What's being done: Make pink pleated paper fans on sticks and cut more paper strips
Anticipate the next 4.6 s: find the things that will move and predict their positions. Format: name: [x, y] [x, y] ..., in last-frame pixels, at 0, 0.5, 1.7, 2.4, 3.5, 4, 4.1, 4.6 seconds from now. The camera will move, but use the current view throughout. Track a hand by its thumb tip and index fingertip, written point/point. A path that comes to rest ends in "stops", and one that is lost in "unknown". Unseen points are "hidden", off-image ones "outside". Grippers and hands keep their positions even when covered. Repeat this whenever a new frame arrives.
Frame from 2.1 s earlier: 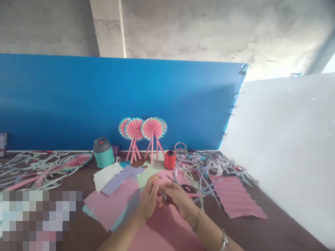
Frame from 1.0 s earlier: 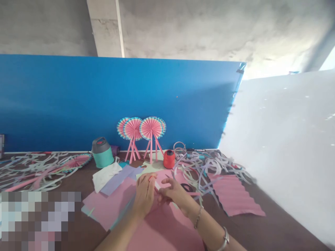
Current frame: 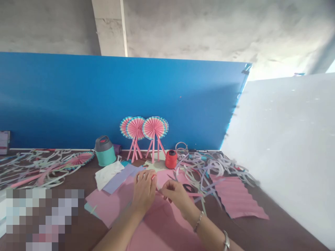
left hand: [153, 178]/[157, 175] [153, 179]/[158, 177] [157, 179]/[160, 180] [154, 177]/[161, 183] unknown

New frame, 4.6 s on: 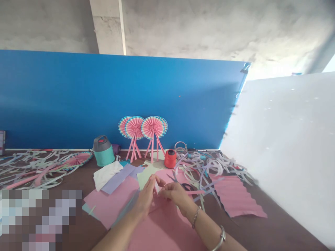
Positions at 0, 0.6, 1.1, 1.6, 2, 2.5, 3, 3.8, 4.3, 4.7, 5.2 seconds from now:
right hand: [160, 194]/[161, 197] [161, 195]/[161, 197] [162, 195]/[162, 196] [160, 195]/[162, 196] [160, 195]/[161, 195] [158, 195]/[159, 196] [159, 194]/[162, 196] [159, 194]/[165, 198] [157, 190]/[158, 179] [156, 188]/[157, 186] [159, 190]/[164, 191]

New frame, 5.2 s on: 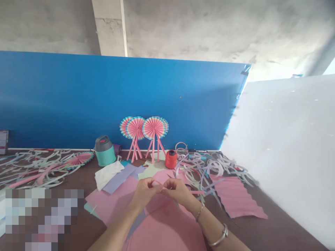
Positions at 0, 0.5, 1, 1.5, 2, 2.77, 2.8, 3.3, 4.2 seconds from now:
pink pleated paper fan: [161, 186] [164, 188] [164, 184] [164, 183] [164, 180] [161, 183] stops
left hand: [162, 185]/[159, 190] [163, 181]/[167, 188] [156, 175]/[163, 177] [161, 181]/[162, 178] [158, 178]/[159, 176] [163, 185]/[165, 181] [163, 186]/[166, 180] [164, 186]/[167, 181] [163, 187]/[166, 183]
right hand: [160, 191]/[165, 192] [166, 188]/[168, 191] [170, 187]/[167, 186] [170, 186]/[167, 182] [176, 175]/[175, 171] [164, 182]/[165, 188] [164, 182]/[165, 188] [164, 182]/[164, 187] [166, 185]/[165, 188]

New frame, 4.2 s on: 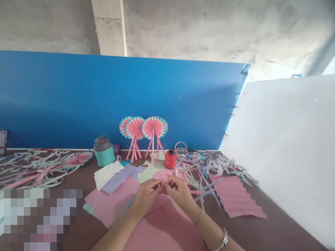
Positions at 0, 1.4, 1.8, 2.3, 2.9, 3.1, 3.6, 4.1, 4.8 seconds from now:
pink pleated paper fan: [161, 183] [162, 184] [162, 184] [162, 184] [152, 172] [161, 179] [150, 170] [154, 173] [154, 173]
pink paper stick: [194, 192] [194, 192] [194, 192] [194, 192] [194, 192] [194, 192] [194, 192] [176, 193] [177, 191]
left hand: [162, 187]/[166, 183] [162, 186]/[165, 183] [162, 187]/[166, 183] [162, 186]/[165, 183] [146, 170]/[148, 166] [154, 177]/[155, 172] [145, 170]/[144, 166] [149, 172]/[147, 167] [149, 173]/[148, 168]
right hand: [165, 185]/[164, 188] [165, 185]/[165, 188] [164, 185]/[166, 188] [164, 184]/[166, 187] [188, 165]/[188, 168] [173, 174]/[171, 174] [192, 163]/[192, 174] [168, 192]/[165, 194] [168, 193]/[164, 194]

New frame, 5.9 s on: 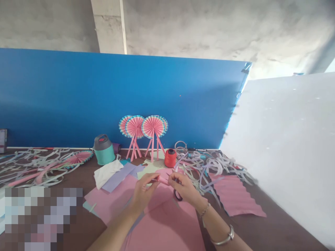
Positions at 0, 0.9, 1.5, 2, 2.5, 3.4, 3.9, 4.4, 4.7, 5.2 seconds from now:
pink paper stick: [181, 185] [181, 186] [183, 187] [184, 188] [184, 188] [170, 189] [169, 190] [172, 190] [173, 190] [170, 186]
left hand: [158, 181]/[161, 175] [162, 183]/[161, 177] [160, 181]/[161, 176] [160, 180]/[162, 175] [160, 179]/[161, 176] [160, 180]/[162, 177] [166, 186]/[164, 186] [162, 180]/[164, 184] [162, 181]/[168, 186] [158, 177]/[160, 173]
right hand: [169, 180]/[171, 185] [169, 180]/[170, 185] [168, 181]/[170, 186] [167, 181]/[170, 187] [168, 180]/[168, 185] [166, 188]/[163, 187] [165, 190]/[165, 191] [166, 188]/[162, 189] [169, 189]/[164, 190] [169, 185]/[167, 184]

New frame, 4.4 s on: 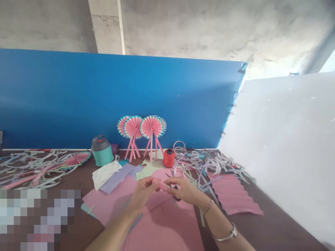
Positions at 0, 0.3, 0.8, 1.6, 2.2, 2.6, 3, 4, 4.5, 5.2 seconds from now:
pink pleated paper fan: [162, 185] [163, 186] [160, 178] [151, 177] [157, 185] [154, 187] stops
pink paper stick: [171, 190] [171, 190] [168, 186] [135, 218] [126, 238] [126, 235] [126, 233] [126, 233] [126, 233] hidden
white tape roll: hidden hidden hidden [181, 174] [169, 170] [167, 171] [163, 173] [166, 172] [166, 173] [178, 172]
left hand: [160, 180]/[162, 184] [161, 181]/[167, 186] [156, 177]/[159, 173] [150, 175]/[152, 172] [156, 183]/[158, 170] [161, 186]/[166, 180] [152, 178]/[153, 181] [148, 175]/[145, 176] [150, 176]/[145, 177] [152, 179]/[152, 180]
right hand: [165, 188]/[160, 190] [167, 190]/[163, 190] [168, 185]/[166, 184] [190, 182]/[186, 178] [170, 177]/[168, 172] [166, 181]/[164, 175] [165, 181]/[161, 184] [168, 178]/[167, 186] [171, 179]/[171, 189] [180, 179]/[172, 168]

